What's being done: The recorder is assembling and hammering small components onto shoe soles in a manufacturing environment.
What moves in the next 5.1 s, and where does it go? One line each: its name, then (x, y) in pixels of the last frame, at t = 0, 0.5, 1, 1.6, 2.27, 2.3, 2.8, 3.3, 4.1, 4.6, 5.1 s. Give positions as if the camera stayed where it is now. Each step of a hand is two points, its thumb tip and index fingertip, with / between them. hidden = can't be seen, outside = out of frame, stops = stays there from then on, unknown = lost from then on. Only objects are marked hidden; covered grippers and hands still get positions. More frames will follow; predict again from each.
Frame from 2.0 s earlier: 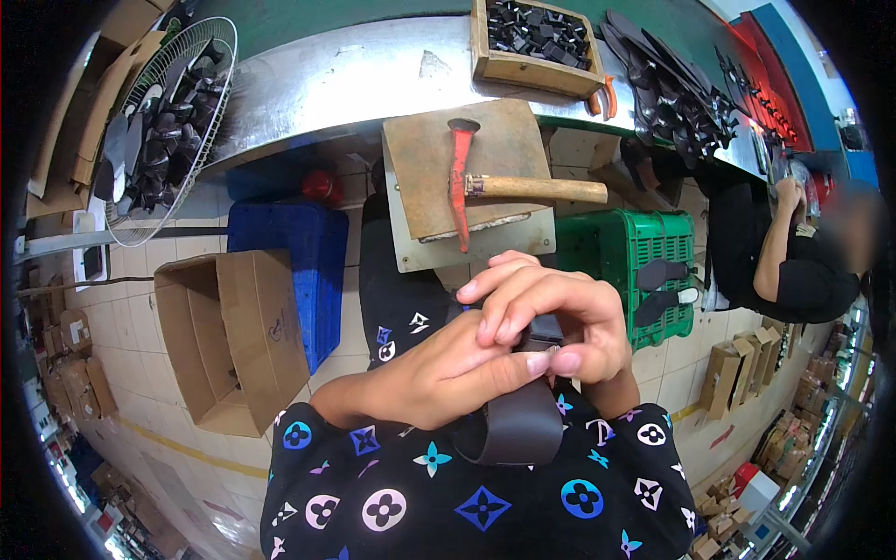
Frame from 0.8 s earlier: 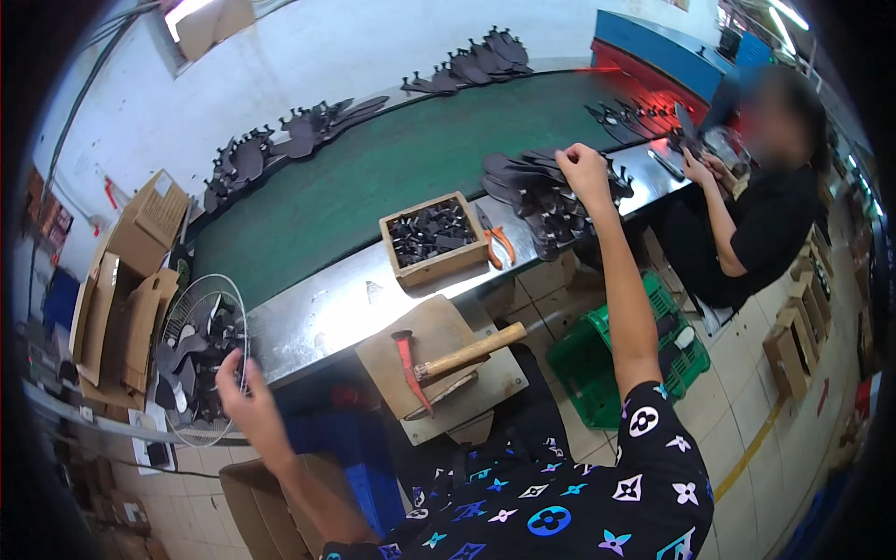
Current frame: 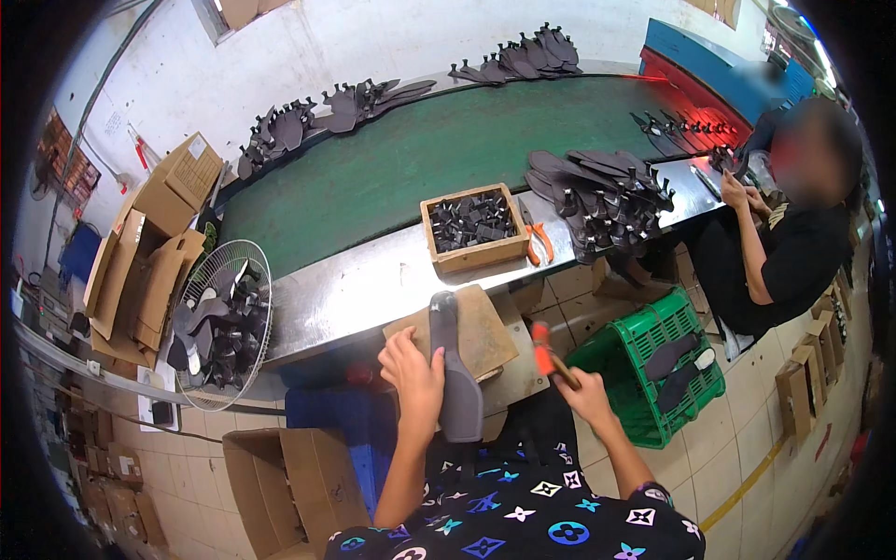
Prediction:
red-headed hammer with wooden handle: (554, 363) (609, 374) (603, 333) (563, 299) (557, 321) (553, 320) (521, 288) (469, 275) (455, 303) (486, 325) (493, 319)
dark heeled shoe sole: (454, 371) (448, 365) (448, 365) (448, 365) (448, 365) (448, 365) (448, 365) (470, 376) (479, 383) stops
small black heel tip: hidden hidden (427, 219) (477, 350) (495, 377) (496, 376) (467, 336) (448, 309) (446, 313) (445, 316) (456, 346)
left hand: (436, 349)/(413, 331) (449, 235)/(448, 230) (433, 222)/(424, 213) (468, 371)/(403, 342) (483, 416)/(496, 398) (484, 416)/(498, 397) (455, 346)/(446, 324) (457, 315)/(449, 302) (451, 322)/(443, 306) (452, 325)/(451, 311) (456, 344)/(397, 285)
right hand: (554, 383)/(570, 385) (588, 387)/(594, 401) (577, 346)/(577, 357) (491, 361)/(483, 340) (504, 371)/(507, 368) (504, 369)/(507, 369) (493, 332)/(497, 334) (455, 307)/(456, 297) (457, 320)/(450, 303) (492, 361)/(486, 327) (497, 358)/(492, 330)

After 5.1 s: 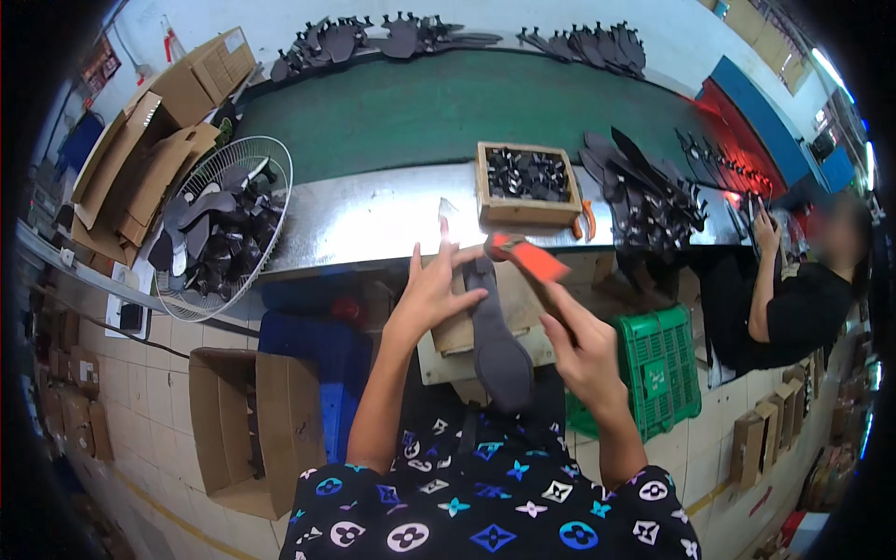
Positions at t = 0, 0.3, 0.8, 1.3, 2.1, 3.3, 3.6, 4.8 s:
red-headed hammer with wooden handle: (536, 277) (539, 285) (489, 320) (497, 324) (497, 324) (497, 324) (497, 324) (632, 391)
dark heeled shoe sole: (496, 336) (504, 338) (518, 454) (523, 496) (452, 424) (237, 214) hidden hidden
dark heeled shoe sole: (637, 158) (637, 158) (637, 158) (637, 158) (637, 158) (660, 164) (661, 154) (504, 341)
small black heel tip: (495, 296) (505, 323) (525, 380) (540, 417) hidden hidden hidden hidden
left hand: (484, 294)/(438, 215) (484, 293)/(481, 257) (524, 412)/(530, 414) (542, 437)/(553, 456) (488, 361)/(496, 368) (223, 209)/(204, 173) (270, 194)/(244, 148) (528, 186)/(525, 183)
right hand: (549, 318)/(552, 287) (546, 326)/(550, 294) (527, 352)/(510, 319) (566, 414)/(510, 417) (509, 350)/(485, 326) (680, 179)/(685, 180) (677, 142)/(679, 148) (618, 384)/(611, 400)

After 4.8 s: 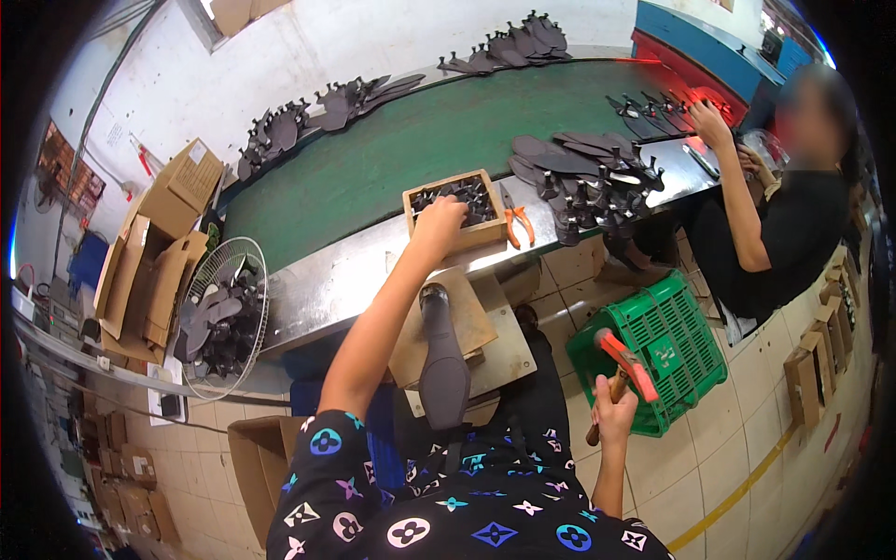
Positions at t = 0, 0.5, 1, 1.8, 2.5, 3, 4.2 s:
red-headed hammer with wooden handle: (619, 381) (582, 347) (498, 272) (460, 271) (474, 279) (461, 314) (455, 337)
dark heeled shoe sole: (442, 358) (442, 358) (442, 358) (463, 368) (462, 368) (463, 370) (460, 469)
small black heel tip: hidden (453, 208) (444, 304) (442, 291) (439, 294) hidden (444, 393)
left hand: (459, 218)/(457, 216) (454, 208)/(451, 208) (424, 314)/(422, 294) (447, 305)/(440, 292) (442, 304)/(441, 293) (447, 320)/(404, 266) (454, 410)/(474, 424)
right hand: (601, 378)/(600, 395) (560, 344)/(557, 339) (451, 309)/(452, 293) (444, 290)/(444, 278) (467, 307)/(468, 290) (462, 340)/(458, 315) (450, 381)/(429, 398)

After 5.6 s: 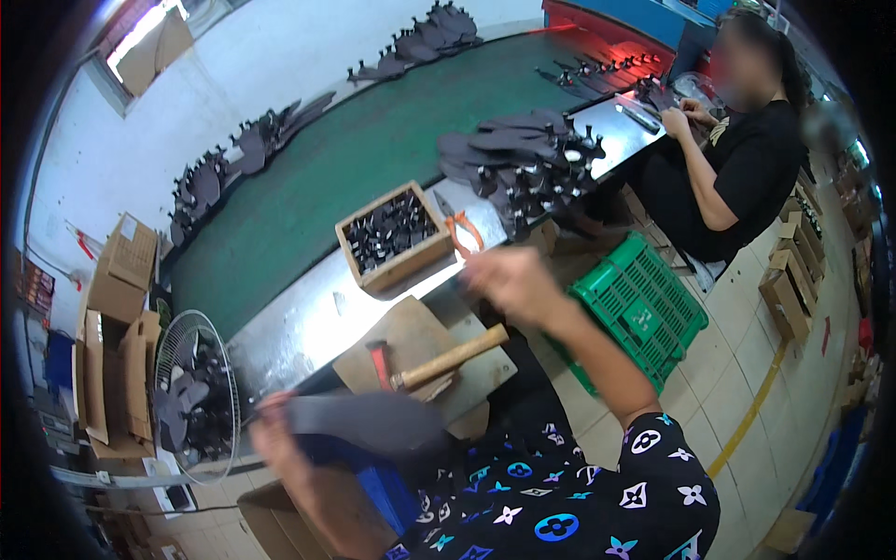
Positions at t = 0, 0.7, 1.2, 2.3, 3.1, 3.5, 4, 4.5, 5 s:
red-headed hammer with wooden handle: (427, 370) (427, 370) (427, 370) (585, 355) (520, 277) (456, 316) (401, 301) (391, 321) (392, 320)
dark heeled shoe sole: hidden hidden (514, 120) (426, 389) (416, 403) (416, 403) (432, 402) stops
small black heel tip: hidden hidden hidden hidden (392, 292) (409, 354) (394, 330) stops
left hand: (268, 413)/(282, 405) (248, 316)/(241, 280) (193, 362)/(146, 351) (386, 303)/(370, 283) (374, 294)/(385, 288) (394, 356)/(387, 341) (401, 340)/(389, 328) stops
right hand: (481, 275)/(473, 258) (372, 259)/(345, 241) (496, 114)/(503, 109) (564, 370)/(569, 376) (474, 320)/(463, 301) (415, 363)/(409, 344) (401, 331)/(397, 319) (406, 337)/(394, 322) (400, 337)/(391, 323)

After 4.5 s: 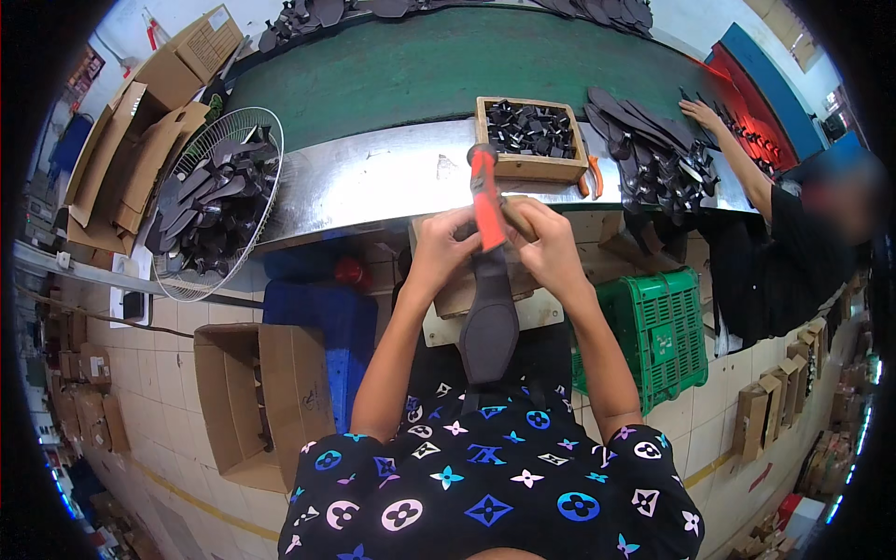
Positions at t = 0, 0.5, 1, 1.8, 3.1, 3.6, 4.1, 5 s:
red-headed hammer with wooden handle: (497, 210) (497, 210) (561, 226) (539, 254) (491, 277) stops
dark heeled shoe sole: (490, 311) (490, 311) (493, 310) (490, 313) (489, 491) (491, 500) (495, 503) hidden
small black heel tip: (495, 222) (495, 224) (495, 226) hidden (547, 438) (539, 436) (545, 453) hidden
left hand: (493, 235)/(484, 214) (490, 237)/(486, 217) (488, 237)/(492, 221) (492, 260)/(456, 180) (521, 451)/(539, 453) (512, 467)/(525, 464) (518, 478)/(519, 473) (270, 206)/(247, 187)
right hand: (507, 233)/(505, 212) (503, 229)/(501, 211) (550, 260)/(549, 248) (551, 302)/(550, 276) (548, 448)/(533, 415) (543, 446)/(525, 416) (549, 470)/(537, 432) (662, 120)/(668, 124)

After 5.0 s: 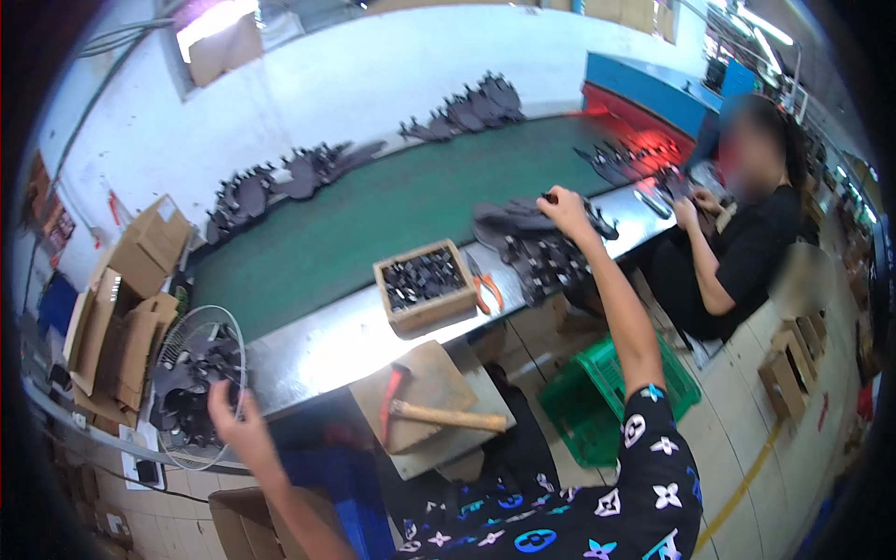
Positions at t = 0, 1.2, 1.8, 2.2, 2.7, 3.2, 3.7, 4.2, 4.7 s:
red-headed hammer with wooden handle: (427, 414) (580, 433) (584, 377) (547, 280) (423, 305) (413, 332) (414, 348) (416, 346) (450, 365)
dark heeled shoe sole: (539, 207) (441, 407) (444, 415) (444, 415) (434, 403) (450, 423) (450, 435) stops
small black heel tip: hidden hidden (442, 253) (482, 325) (439, 347) (414, 359) (415, 362) stops
left hand: (243, 389)/(224, 376) (411, 343)/(367, 321) (440, 252)/(439, 248) (466, 334)/(468, 321) (399, 349)/(386, 337) (419, 369)/(413, 354) (425, 377)/(419, 365) stops
right hand: (542, 200)/(551, 199) (571, 444)/(573, 447) (561, 391)/(560, 370) (495, 335)/(489, 311) (412, 346)/(413, 337) (418, 359)/(417, 349) (425, 371)/(421, 357) (427, 374)/(423, 357) (463, 410)/(453, 375)

